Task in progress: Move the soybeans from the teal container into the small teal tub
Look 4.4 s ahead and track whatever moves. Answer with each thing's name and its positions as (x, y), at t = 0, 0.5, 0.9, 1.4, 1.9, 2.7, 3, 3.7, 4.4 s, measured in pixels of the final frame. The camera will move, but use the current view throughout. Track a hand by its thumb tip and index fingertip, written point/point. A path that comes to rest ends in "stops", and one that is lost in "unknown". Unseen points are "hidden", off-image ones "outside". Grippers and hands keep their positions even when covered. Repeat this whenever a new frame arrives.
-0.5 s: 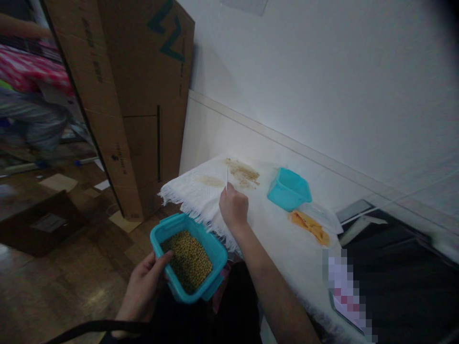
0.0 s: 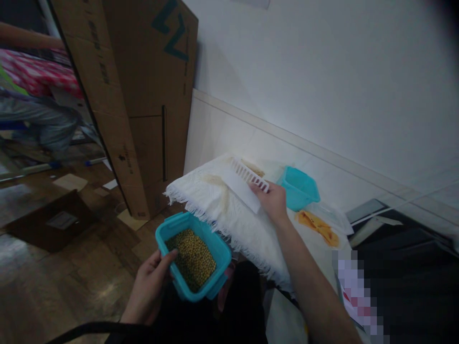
white slotted plastic scraper: (245, 183) (230, 198) (224, 181) (234, 165) (233, 173) (250, 177) (243, 169) (264, 186) (271, 177)
left hand: (179, 251)/(180, 249) (181, 250)/(182, 247) (180, 250)/(183, 247) (181, 250)/(183, 248) (185, 252)/(186, 250) (183, 252)/(183, 250) (188, 253)/(185, 249) (186, 255)/(183, 250) unknown
right hand: (251, 186)/(252, 187) (242, 197)/(239, 193) (234, 178)/(232, 176) (242, 163)/(243, 164) (236, 180)/(233, 180) (257, 173)/(256, 176) (247, 168)/(246, 171) (274, 182)/(273, 186) (276, 180)/(275, 183)

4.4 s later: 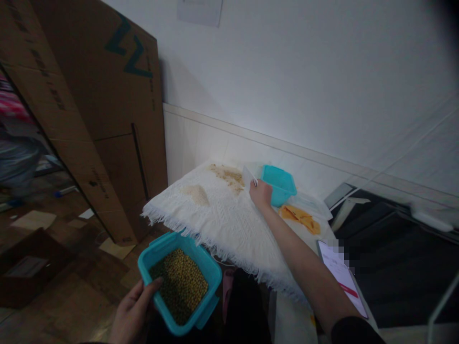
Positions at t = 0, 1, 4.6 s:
white slotted plastic scraper: (249, 180) (243, 183) (227, 184)
right hand: (254, 182)/(254, 185) (247, 181)/(249, 175) (240, 180)/(233, 182)

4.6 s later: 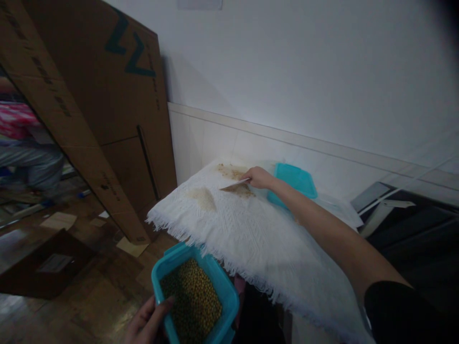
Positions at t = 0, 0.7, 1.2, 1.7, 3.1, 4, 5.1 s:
teal container holding beans: hidden (197, 307) (199, 312) (197, 313) (203, 323) stops
white slotted plastic scraper: (235, 186) (243, 197) (249, 176) (241, 175) (259, 186) (255, 206) (250, 209)
right hand: (250, 183)/(242, 184) (260, 194)/(247, 195) (261, 178)/(257, 178) (255, 175)/(252, 173) (269, 191)/(265, 185) (270, 210)/(264, 204) (264, 204)/(256, 201)

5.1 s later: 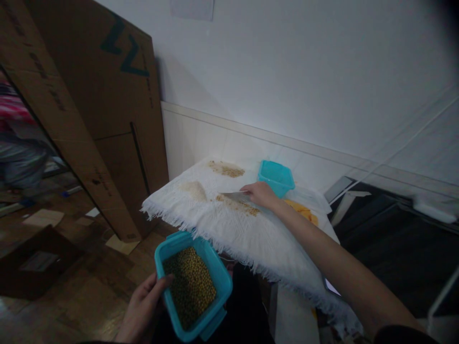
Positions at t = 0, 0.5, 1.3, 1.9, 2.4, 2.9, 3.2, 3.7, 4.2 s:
teal container holding beans: (193, 285) (193, 286) (191, 284) (197, 288) (206, 292) (208, 289) (211, 288) (208, 284) (206, 284)
white slotted plastic scraper: (236, 198) (234, 193) (227, 195) (248, 195) (279, 208) (279, 219) (274, 223) (275, 231) (268, 231)
left hand: (174, 274)/(176, 269) (175, 275)/(178, 270) (173, 274)/(176, 270) (181, 278)/(182, 271) (190, 281)/(190, 276) (195, 280)/(194, 273) (199, 281)/(197, 273) (196, 283)/(195, 282) (192, 283)/(192, 279)
right hand: (248, 193)/(241, 191) (250, 191)/(242, 190) (247, 191)/(235, 192) (264, 193)/(255, 193) (288, 211)/(289, 202) (285, 226)/(283, 226) (279, 233)/(276, 229) (281, 243)/(280, 242) (277, 243)/(274, 239)

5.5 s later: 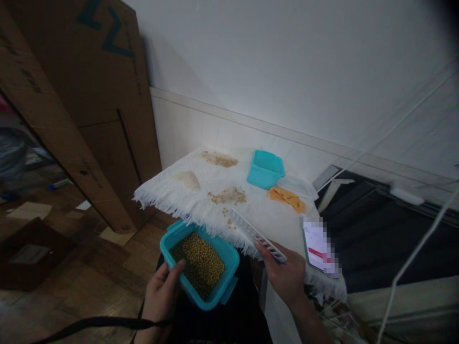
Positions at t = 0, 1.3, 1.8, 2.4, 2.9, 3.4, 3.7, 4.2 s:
teal container holding beans: (199, 264) (195, 262) (195, 262) (196, 262) (195, 263) (192, 261) stops
white slotted plastic scraper: (255, 237) (264, 211) (254, 214) (249, 223) (250, 222) (231, 240) (232, 207) (233, 208)
left hand: (186, 261)/(186, 263) (179, 259)/(180, 258) (181, 259)/(181, 257) (181, 259)/(181, 260) (182, 258)/(181, 261) (177, 258)/(179, 257) (176, 257)/(177, 260) (175, 257)/(175, 258)
right hand: (261, 246)/(257, 241) (267, 221)/(268, 218) (261, 221)/(260, 217) (257, 227)/(255, 224) (257, 226)/(255, 223) (239, 245)/(232, 238) (239, 213)/(237, 211) (239, 215)/(238, 213)

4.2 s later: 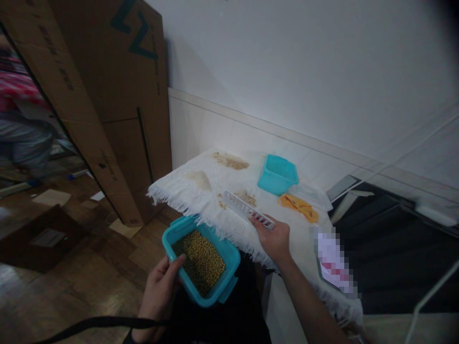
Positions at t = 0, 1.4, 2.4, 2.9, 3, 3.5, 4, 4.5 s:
teal container holding beans: (202, 260) (191, 254) stops
white slotted plastic scraper: (246, 211) (232, 229) (230, 199) (230, 201) (230, 201) (224, 225) (250, 204) (249, 205)
left hand: (187, 255)/(187, 257) (176, 251)/(178, 246) (175, 251)/(176, 248) stops
right hand: (252, 219)/(250, 217) (240, 236)/(235, 231) (236, 204)/(235, 203) (235, 206)/(234, 205) (235, 207)/(235, 206) (231, 230)/(227, 226) (254, 211)/(254, 209) (253, 212)/(253, 209)

